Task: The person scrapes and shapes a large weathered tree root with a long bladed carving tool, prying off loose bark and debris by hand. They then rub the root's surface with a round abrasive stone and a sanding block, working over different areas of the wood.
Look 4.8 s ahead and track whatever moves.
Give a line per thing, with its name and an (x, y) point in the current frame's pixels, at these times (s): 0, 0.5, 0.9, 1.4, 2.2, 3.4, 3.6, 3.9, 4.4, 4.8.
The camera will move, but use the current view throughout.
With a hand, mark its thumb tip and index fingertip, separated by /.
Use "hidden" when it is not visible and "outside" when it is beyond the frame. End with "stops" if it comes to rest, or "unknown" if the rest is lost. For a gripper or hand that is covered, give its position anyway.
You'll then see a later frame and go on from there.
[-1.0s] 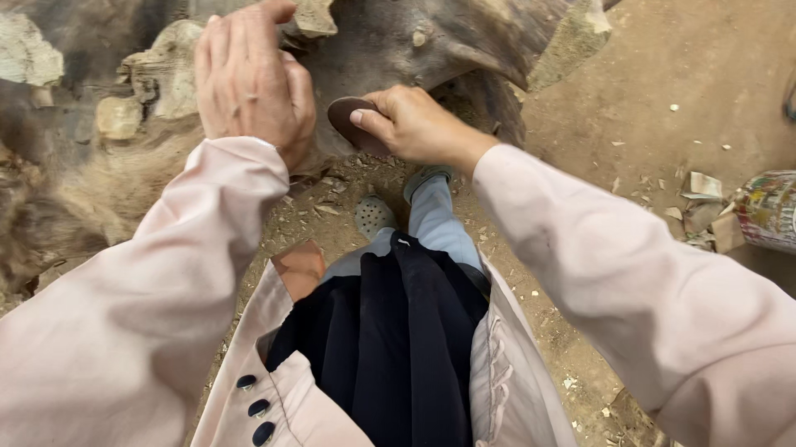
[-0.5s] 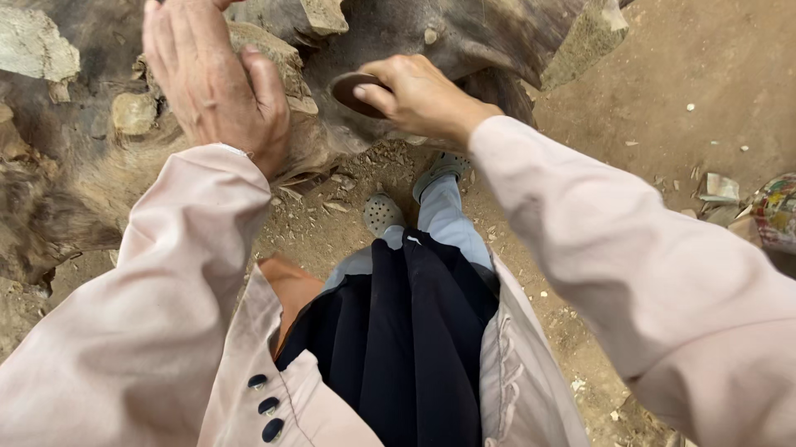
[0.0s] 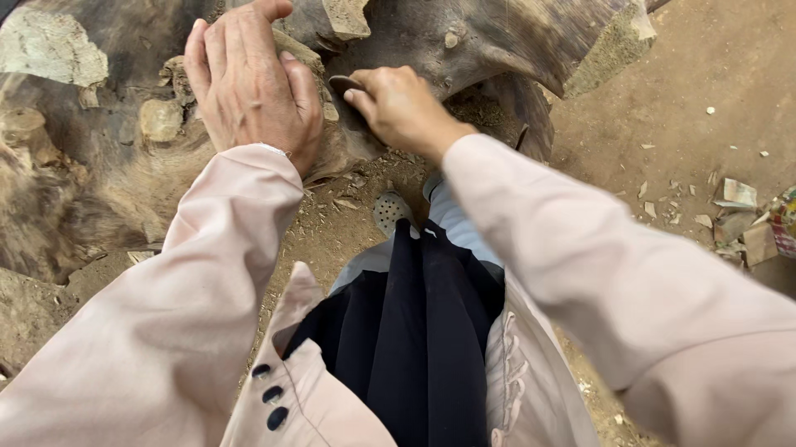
round reddish-brown sanding disc: (348, 89) (368, 63) (366, 74) (374, 60) (380, 87) (378, 92) (405, 39) (423, 96) (475, 72) (430, 82)
left hand: (271, 69)/(273, 17) (274, 69)/(267, 19) (270, 74)/(268, 22) (278, 78)/(288, 33) (285, 77)/(295, 43) (280, 69)/(291, 34) (282, 70)/(293, 35) (286, 70)/(294, 32) (293, 60)/(293, 39) (291, 61)/(296, 43)
right hand: (358, 92)/(358, 86) (386, 41)/(370, 49) (379, 50)/(365, 55) (365, 75)/(364, 72) (390, 75)/(384, 68) (403, 70)/(389, 67) (407, 62)/(390, 49) (430, 101)/(416, 80) (470, 82)/(474, 81) (442, 83)/(448, 80)

